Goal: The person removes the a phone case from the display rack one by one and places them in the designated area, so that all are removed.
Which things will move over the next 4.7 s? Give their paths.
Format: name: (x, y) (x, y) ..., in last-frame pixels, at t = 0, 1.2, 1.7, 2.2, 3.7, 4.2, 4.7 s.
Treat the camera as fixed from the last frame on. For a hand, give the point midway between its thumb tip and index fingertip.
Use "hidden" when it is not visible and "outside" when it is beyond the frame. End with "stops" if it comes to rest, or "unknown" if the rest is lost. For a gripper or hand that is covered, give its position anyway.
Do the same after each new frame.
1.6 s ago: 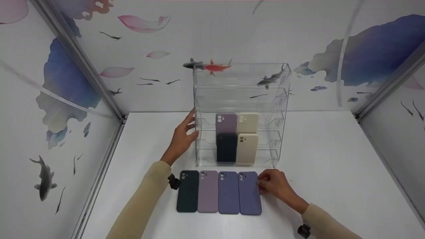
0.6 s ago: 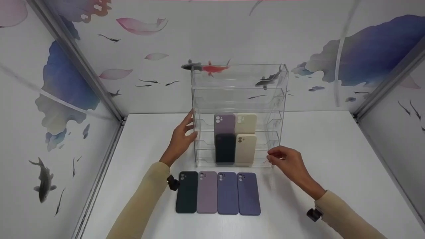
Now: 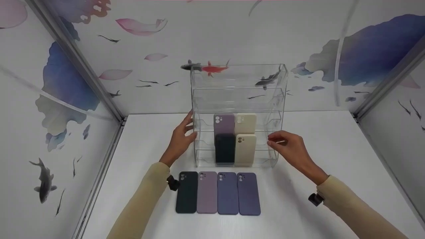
cream phone case: (245, 128) (245, 128) (245, 128) (245, 128) (259, 116) (264, 122) (265, 130)
right hand: (270, 141) (261, 123) (258, 123) (256, 124) (273, 113) (277, 120) (278, 128)

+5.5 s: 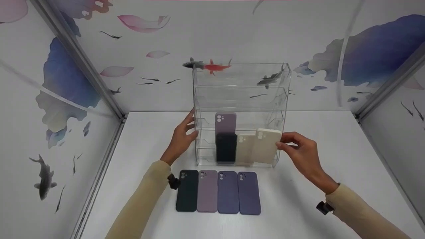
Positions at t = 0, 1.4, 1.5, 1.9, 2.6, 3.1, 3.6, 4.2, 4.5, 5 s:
cream phone case: (266, 147) (272, 173) (272, 175) (273, 181) (270, 192) (270, 194) (270, 194) (269, 194) stops
right hand: (279, 142) (283, 166) (284, 166) (285, 171) (279, 180) (279, 181) (278, 181) (277, 183) (276, 183) (276, 173)

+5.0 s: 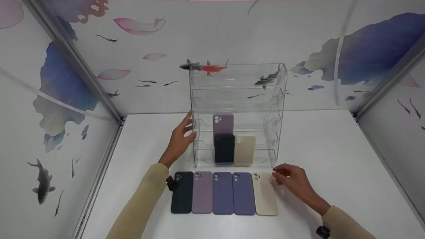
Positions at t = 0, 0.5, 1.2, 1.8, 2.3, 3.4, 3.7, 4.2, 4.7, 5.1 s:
mauve phone case: (223, 128) (223, 128) (223, 128) (223, 128) (223, 128) (223, 128) (223, 128) (224, 129) (228, 123) (234, 115)
right hand: (275, 173) (275, 160) (269, 143) (257, 131) (248, 126) (234, 121) (233, 120) (234, 120) (240, 115) (249, 109)

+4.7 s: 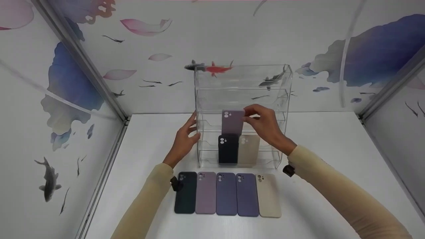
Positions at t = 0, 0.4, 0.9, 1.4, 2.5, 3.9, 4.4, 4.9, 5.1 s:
mauve phone case: (232, 124) (239, 116) (248, 116) (254, 123) (271, 137) (293, 166) (297, 175) (297, 181) (295, 183)
right hand: (244, 116) (253, 110) (264, 110) (270, 118) (287, 132) (307, 159) (311, 166) (310, 169) (307, 171)

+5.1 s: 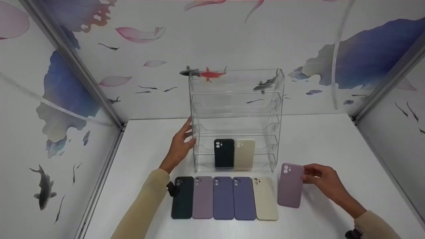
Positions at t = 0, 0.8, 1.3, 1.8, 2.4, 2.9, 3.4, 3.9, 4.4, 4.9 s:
mauve phone case: (291, 185) (288, 195) (287, 199) (287, 199) stops
right hand: (303, 173) (299, 179) (296, 183) (295, 183) (294, 184) (292, 184) (291, 179) (287, 170) (277, 160) (269, 155)

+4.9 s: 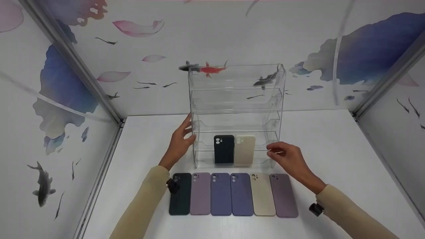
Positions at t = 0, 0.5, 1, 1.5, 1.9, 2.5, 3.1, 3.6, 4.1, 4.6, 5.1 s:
cream phone case: (244, 151) (244, 151) (244, 151) (244, 151) (244, 152) (247, 150) (258, 147) (266, 150) (274, 155) (281, 161) (289, 166)
right hand: (269, 151) (264, 146) (260, 144) (257, 145) (256, 146) (259, 146) (270, 143) (278, 146) (287, 150) (293, 155) (301, 159)

